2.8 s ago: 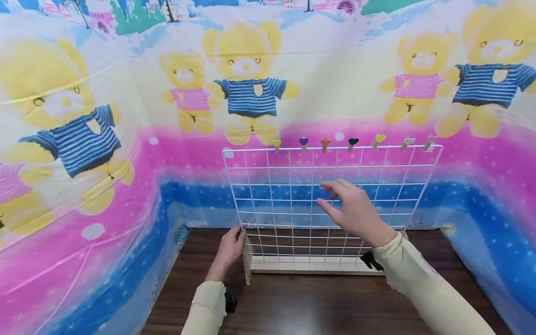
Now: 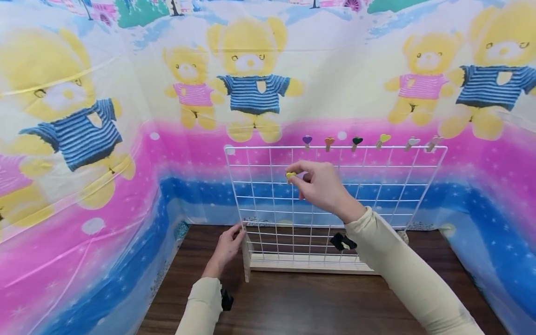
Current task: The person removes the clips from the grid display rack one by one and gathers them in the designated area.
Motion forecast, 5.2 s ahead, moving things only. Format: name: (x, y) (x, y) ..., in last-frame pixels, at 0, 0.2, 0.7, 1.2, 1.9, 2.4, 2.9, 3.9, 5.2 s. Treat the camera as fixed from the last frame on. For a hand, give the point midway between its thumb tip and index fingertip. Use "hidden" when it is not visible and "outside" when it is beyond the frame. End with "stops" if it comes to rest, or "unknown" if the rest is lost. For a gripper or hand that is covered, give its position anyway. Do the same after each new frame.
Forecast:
yellow heart clip: (291, 176) (294, 193) (292, 244) (287, 271) (285, 288) stops
right hand: (280, 177) (283, 193) (284, 239) (281, 265) (279, 281) (281, 285) (281, 283) (286, 270) (304, 177)

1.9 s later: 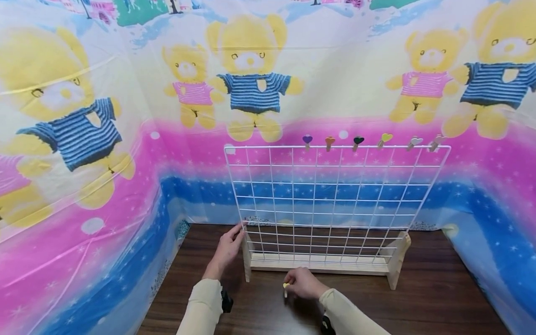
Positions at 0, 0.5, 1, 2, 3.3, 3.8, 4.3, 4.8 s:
right hand: (280, 281) (281, 285) (282, 283) (287, 270) (304, 177) (300, 145) (296, 141) (296, 143)

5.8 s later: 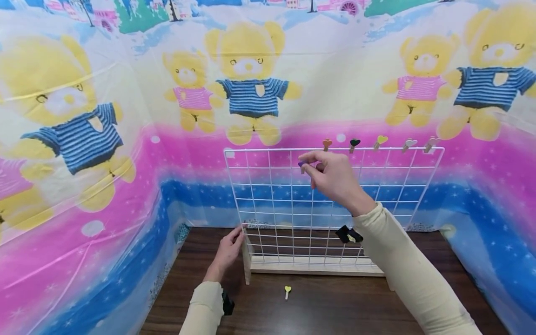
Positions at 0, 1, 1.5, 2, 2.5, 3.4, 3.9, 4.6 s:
purple heart clip: (301, 166) (307, 235) (305, 263) (305, 284) (304, 290) (301, 294) stops
right hand: (293, 166) (299, 232) (297, 259) (296, 277) (295, 281) stops

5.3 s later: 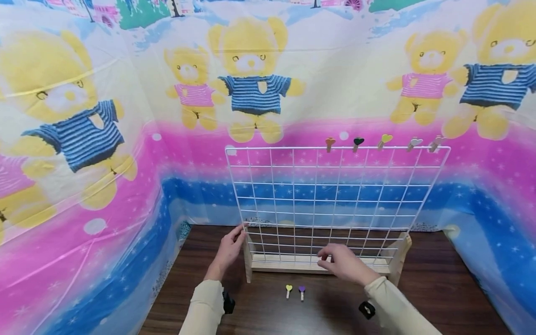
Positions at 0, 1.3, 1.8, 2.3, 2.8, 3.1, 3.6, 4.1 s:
orange heart clip: (330, 143) (330, 143) (329, 144) (330, 144) (329, 145) (330, 146) (332, 177) (328, 215)
right hand: (310, 256) (323, 154) (318, 144) (317, 145) (316, 146) (318, 147) (320, 176) (317, 212)

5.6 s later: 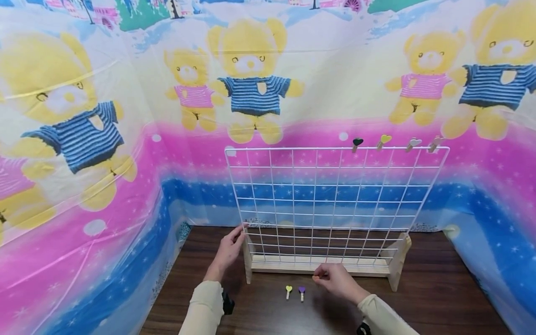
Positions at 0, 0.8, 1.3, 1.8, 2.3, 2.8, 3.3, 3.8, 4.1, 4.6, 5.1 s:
orange heart clip: (316, 278) (314, 291) stops
right hand: (306, 272) (305, 282) (305, 286) (305, 284) (305, 285) (312, 265) (328, 232) (347, 188) (351, 157) (343, 141) (343, 142)

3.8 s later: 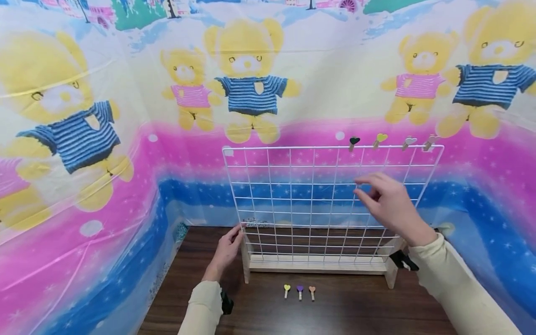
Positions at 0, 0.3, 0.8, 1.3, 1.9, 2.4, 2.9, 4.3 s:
dark green heart clip: (353, 142) (353, 142) (353, 142) (353, 143) (352, 144) (354, 138) (355, 164) (328, 267)
right hand: (344, 187) (348, 156) (339, 140) (340, 141) (341, 142) (341, 138) (342, 161) (317, 261)

